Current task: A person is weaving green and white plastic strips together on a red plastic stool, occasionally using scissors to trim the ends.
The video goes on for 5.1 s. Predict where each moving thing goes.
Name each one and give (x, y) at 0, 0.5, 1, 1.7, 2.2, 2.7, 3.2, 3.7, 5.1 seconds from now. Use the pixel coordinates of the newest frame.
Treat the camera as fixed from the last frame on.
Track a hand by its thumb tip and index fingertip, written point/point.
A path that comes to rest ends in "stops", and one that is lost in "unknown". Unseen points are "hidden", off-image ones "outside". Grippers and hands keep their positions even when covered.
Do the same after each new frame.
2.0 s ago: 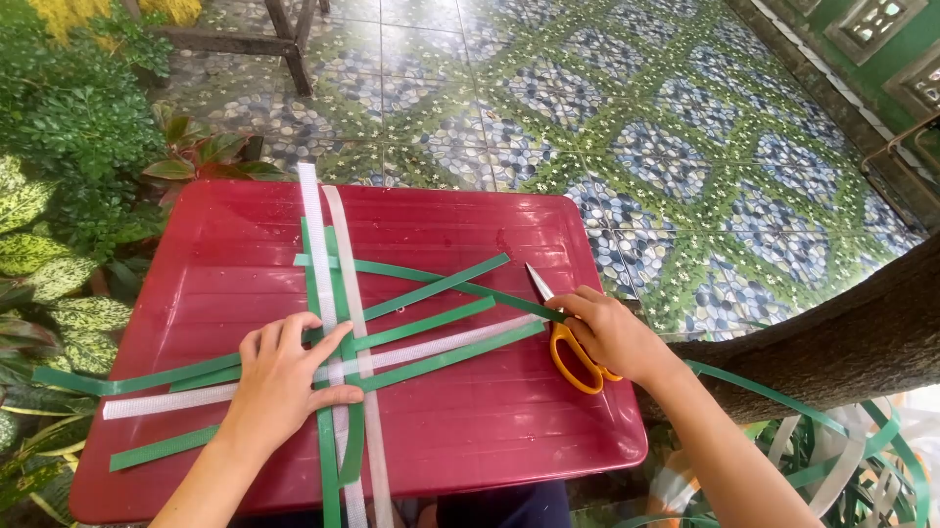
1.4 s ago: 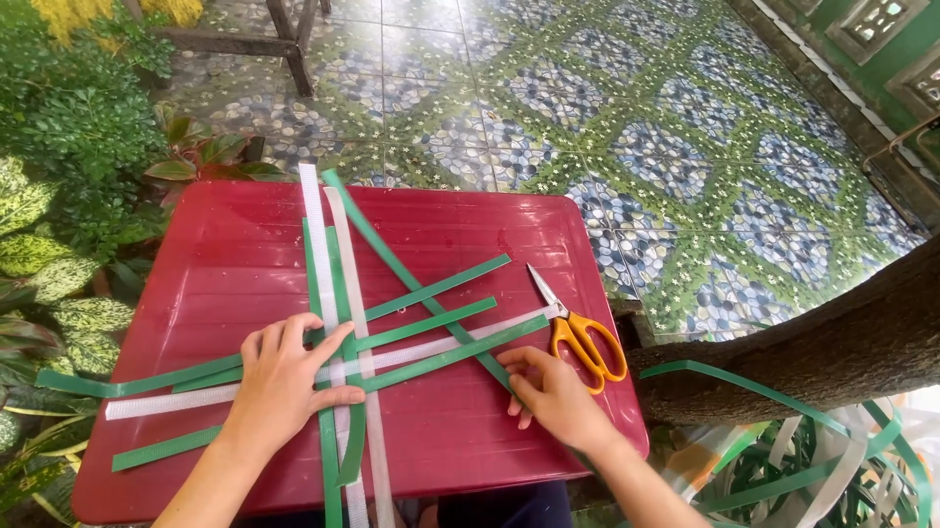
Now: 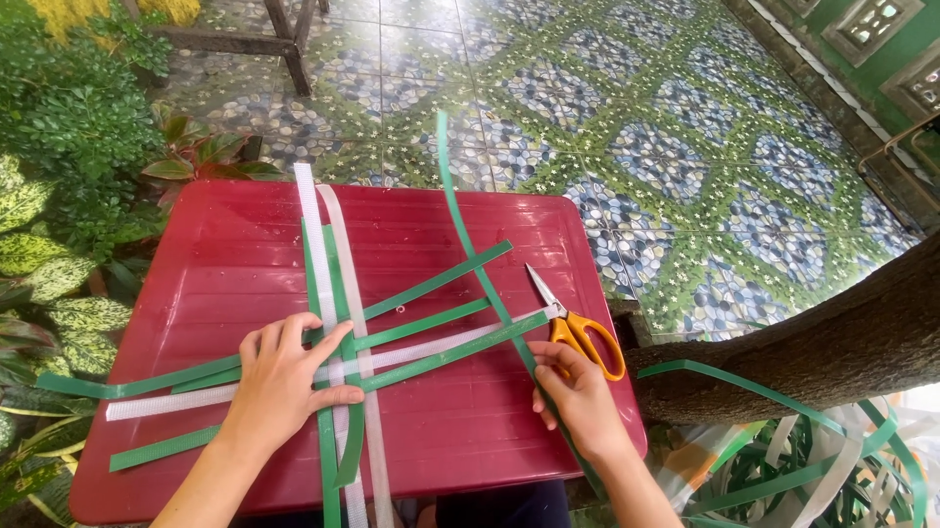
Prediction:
long green plastic strip: (496, 304) (386, 336) (373, 333) (374, 330) (376, 328) (380, 322) (380, 318) (381, 321) (383, 326)
left hand: (363, 397)/(347, 325) (362, 397)/(348, 325) (361, 397)/(347, 325) (362, 397)/(349, 324) (364, 394)/(350, 321) (369, 385)/(351, 301) (371, 386)/(322, 284) (371, 391)/(330, 287) (329, 364)/(320, 349)
right hand: (537, 367)/(524, 354) (425, 402)/(418, 385) (390, 406)/(397, 385) (385, 441)/(372, 342) (382, 436)/(370, 338) (384, 404)/(384, 311) (380, 339)/(388, 283) (401, 323)/(396, 299) (411, 360)/(408, 358)

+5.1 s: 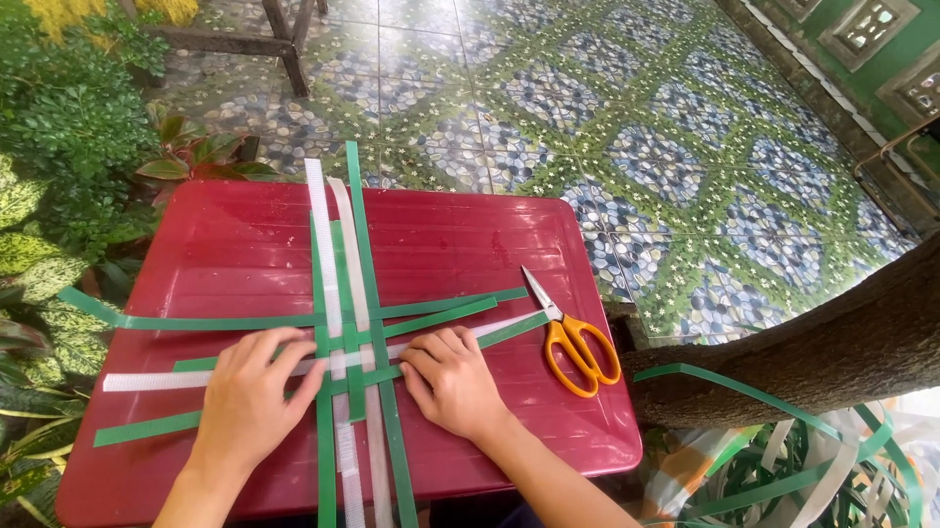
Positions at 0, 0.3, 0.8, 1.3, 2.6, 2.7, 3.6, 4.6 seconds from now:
long green plastic strip: (376, 329) (377, 330) (379, 334) (430, 318) (503, 274) (515, 267) (506, 249) (483, 272)
left hand: (322, 367)/(313, 351) (373, 360)/(369, 304) (377, 366)/(372, 316) (377, 366)/(372, 316) (379, 365)/(372, 316) (377, 366)/(372, 317) (379, 366)/(372, 316) (379, 365)/(367, 301)
right hand: (404, 363)/(401, 360) (392, 423)/(424, 426) (418, 444)/(440, 438) (540, 374)/(544, 363) (614, 344)/(606, 348) (614, 344)/(606, 350) (611, 354)/(602, 360) (596, 367)/(588, 370)

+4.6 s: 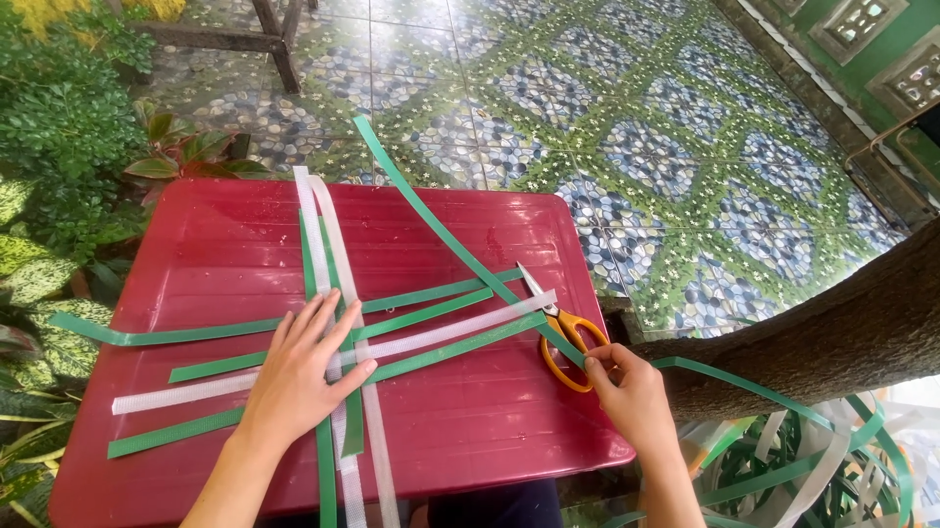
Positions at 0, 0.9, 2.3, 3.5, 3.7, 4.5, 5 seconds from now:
long green plastic strip: (477, 268) (396, 334) (480, 313) (386, 328) (376, 329) (436, 321) (464, 317)
right hand: (591, 362)/(584, 365) (474, 451)/(464, 410) (483, 428)/(493, 379) (433, 461)/(431, 408) (421, 463)/(420, 412) (447, 442)/(452, 394) (460, 437)/(472, 388)

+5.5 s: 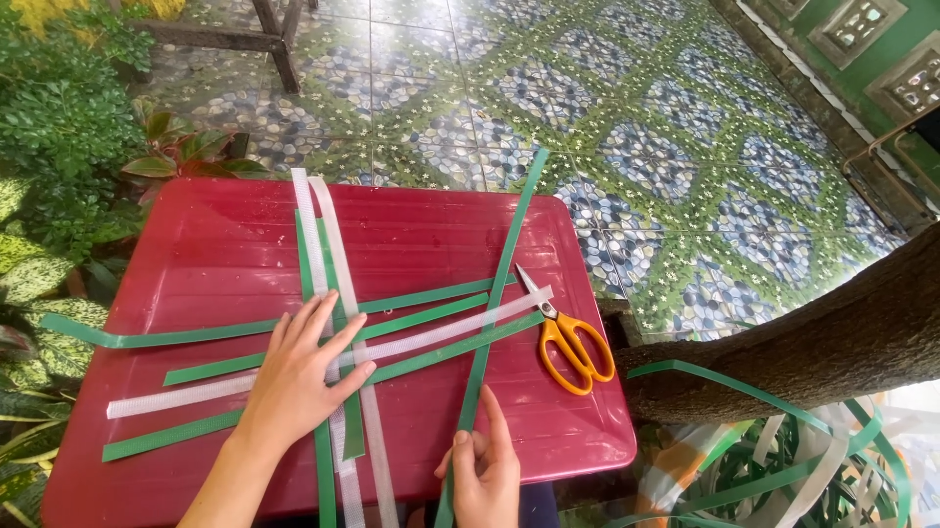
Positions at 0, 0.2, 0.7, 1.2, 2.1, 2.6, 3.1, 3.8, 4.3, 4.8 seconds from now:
long green plastic strip: (489, 323) (483, 323) (482, 338) (493, 342) (482, 331) (425, 330) (377, 324) (370, 327) (374, 330) (404, 319)
right hand: (462, 434)/(484, 387) (453, 434)/(477, 384) (443, 431)/(481, 386) (453, 430)/(488, 387) (452, 436)/(482, 390) (415, 446)/(431, 393) (402, 453)/(404, 399) (390, 459)/(401, 398) (437, 449)/(433, 404) (569, 352)/(560, 356)

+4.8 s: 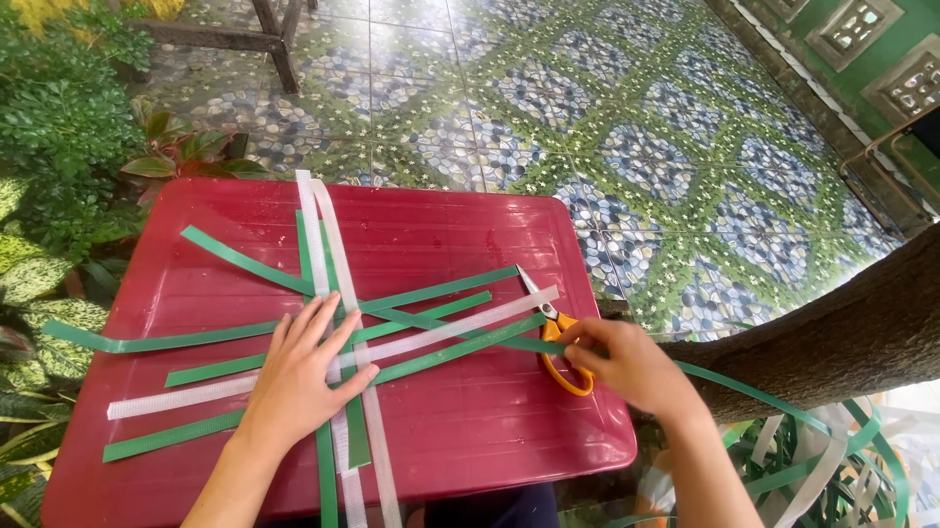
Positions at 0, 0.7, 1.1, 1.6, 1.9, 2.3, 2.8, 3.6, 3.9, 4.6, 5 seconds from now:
long green plastic strip: (404, 318) (403, 308) (406, 309) (392, 328) (382, 320) (370, 324) (370, 331) (371, 326) (373, 321) (376, 313) (375, 310)
left hand: (374, 370)/(361, 310) (375, 371)/(361, 311) (375, 372)/(363, 311) (376, 371)/(362, 310) (375, 371)/(361, 311) (374, 368)/(362, 313) (355, 358)/(360, 313) (329, 353)/(341, 312) (315, 347)/(326, 313) (370, 385)/(333, 317) (368, 372)/(321, 306)
right hand: (569, 351)/(560, 356) (583, 298)/(581, 305) (585, 295)/(581, 302) (522, 410)/(503, 385) (416, 488)/(416, 406) (402, 499)/(394, 425) (420, 407)/(422, 381) (382, 402)/(376, 324) (382, 392)/(377, 317) (380, 386)/(376, 311) (382, 410)/(382, 298)

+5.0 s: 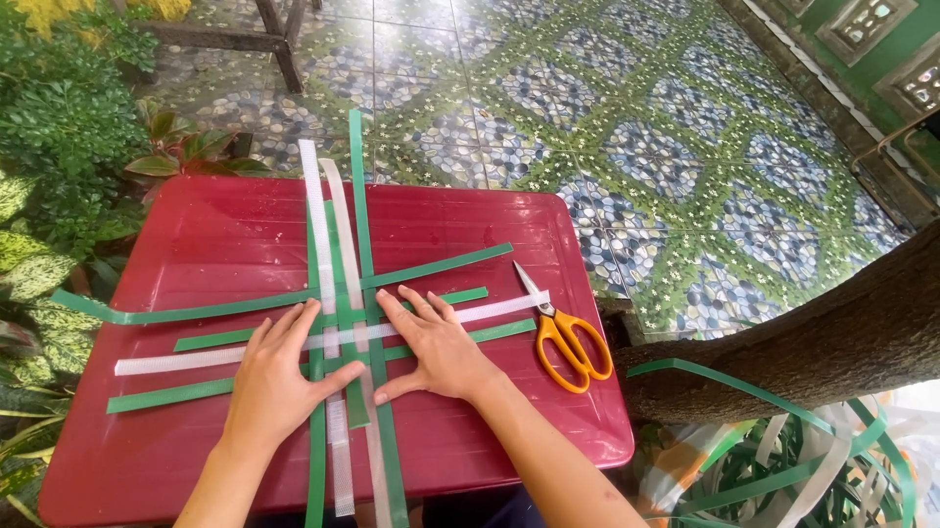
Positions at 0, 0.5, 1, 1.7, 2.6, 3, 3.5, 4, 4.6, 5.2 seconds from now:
long green plastic strip: (370, 305) (372, 310) (374, 315) (375, 314) (376, 320) (377, 322) stops
left hand: (363, 367)/(317, 301) (364, 373)/(324, 301) (370, 374)/(321, 292) (367, 370)/(325, 295) (332, 340)/(318, 313) (311, 385)/(319, 330) (322, 394)/(322, 334) (326, 393)/(324, 338) (323, 377)/(320, 324) (322, 375)/(316, 319)
right hand: (376, 405)/(378, 293) (378, 401)/(373, 307) (377, 412)/(372, 278) (369, 387)/(379, 301) (370, 372)/(377, 309) (393, 371)/(379, 313) (397, 375)/(382, 325) (395, 377)/(379, 326) (391, 367)/(387, 328) (389, 367)/(394, 330)

